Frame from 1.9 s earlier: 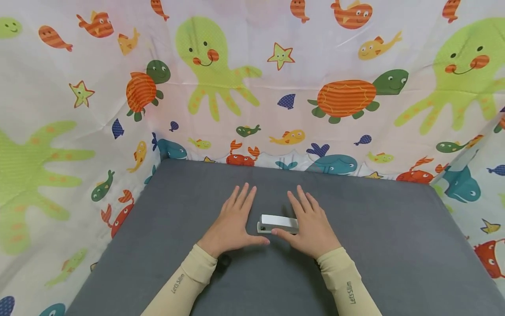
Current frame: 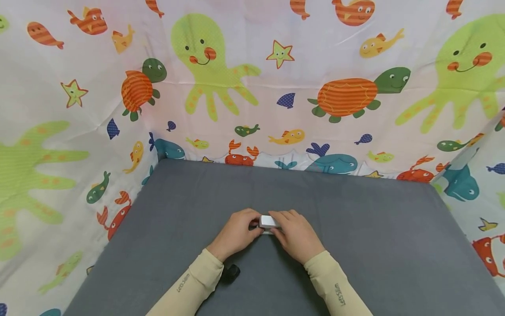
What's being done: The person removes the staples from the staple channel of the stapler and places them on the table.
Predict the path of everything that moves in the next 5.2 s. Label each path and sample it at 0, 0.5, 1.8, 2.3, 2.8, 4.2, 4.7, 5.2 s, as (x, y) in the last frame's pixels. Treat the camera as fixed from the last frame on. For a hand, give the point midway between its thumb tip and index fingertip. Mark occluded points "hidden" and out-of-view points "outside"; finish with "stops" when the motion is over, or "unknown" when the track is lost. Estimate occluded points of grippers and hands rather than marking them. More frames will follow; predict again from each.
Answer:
right hand: (271, 221) (272, 222) (274, 221) (275, 220) (275, 220) (280, 216) (282, 215) (287, 213)

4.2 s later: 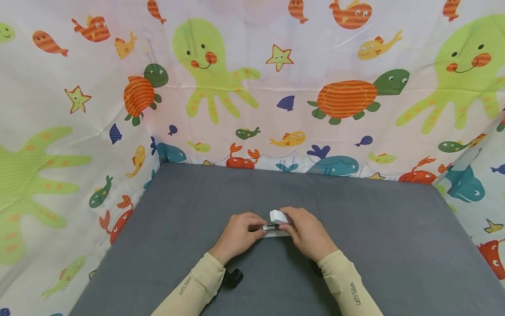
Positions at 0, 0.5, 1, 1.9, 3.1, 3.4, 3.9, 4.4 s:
right hand: (281, 219) (283, 217) (288, 215) (293, 214) (297, 217) stops

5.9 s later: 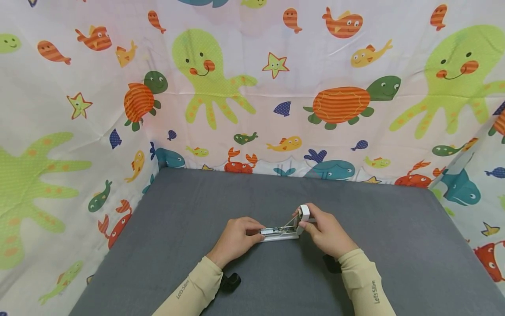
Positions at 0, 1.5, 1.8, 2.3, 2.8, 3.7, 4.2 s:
right hand: (298, 218) (305, 218) (308, 218) (311, 217) (313, 216) (317, 216) (320, 217)

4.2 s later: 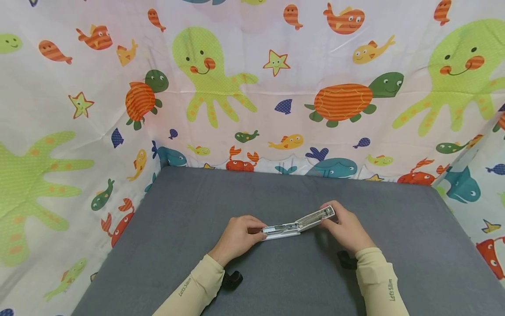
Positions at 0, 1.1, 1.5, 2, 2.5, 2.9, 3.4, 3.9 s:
white stapler: (297, 226) (298, 227) (288, 229) (309, 222) stops
right hand: (321, 215) (332, 211) (292, 216) (276, 227) stops

